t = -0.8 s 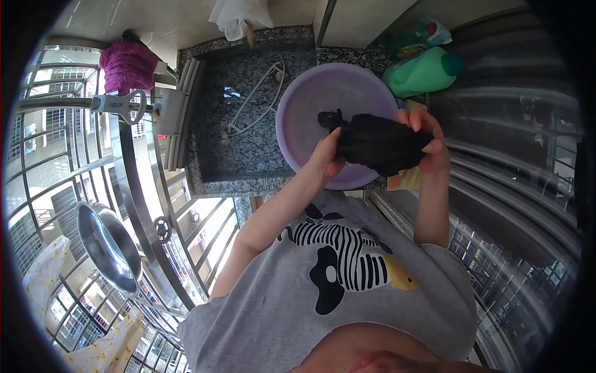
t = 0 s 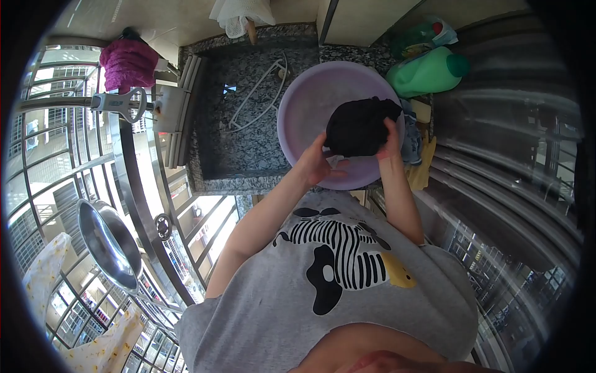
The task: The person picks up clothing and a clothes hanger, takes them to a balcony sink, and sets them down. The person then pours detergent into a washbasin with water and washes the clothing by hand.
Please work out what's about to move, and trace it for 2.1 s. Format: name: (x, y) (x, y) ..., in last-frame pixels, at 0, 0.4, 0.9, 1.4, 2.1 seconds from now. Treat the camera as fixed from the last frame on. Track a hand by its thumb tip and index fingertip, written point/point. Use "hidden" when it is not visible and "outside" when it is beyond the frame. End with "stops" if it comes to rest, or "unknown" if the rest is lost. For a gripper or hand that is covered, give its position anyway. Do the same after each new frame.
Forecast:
black garment: (359, 127) (357, 132) (354, 131) (357, 126) (350, 142)
left hand: (326, 132)/(340, 139) (334, 114)/(343, 116) (346, 121)/(346, 106) (332, 110)/(321, 92) (340, 112)/(357, 130)
right hand: (384, 114)/(374, 104) (381, 118)/(367, 112) (371, 121)/(356, 117) (401, 139)/(368, 107) (350, 154)/(351, 137)

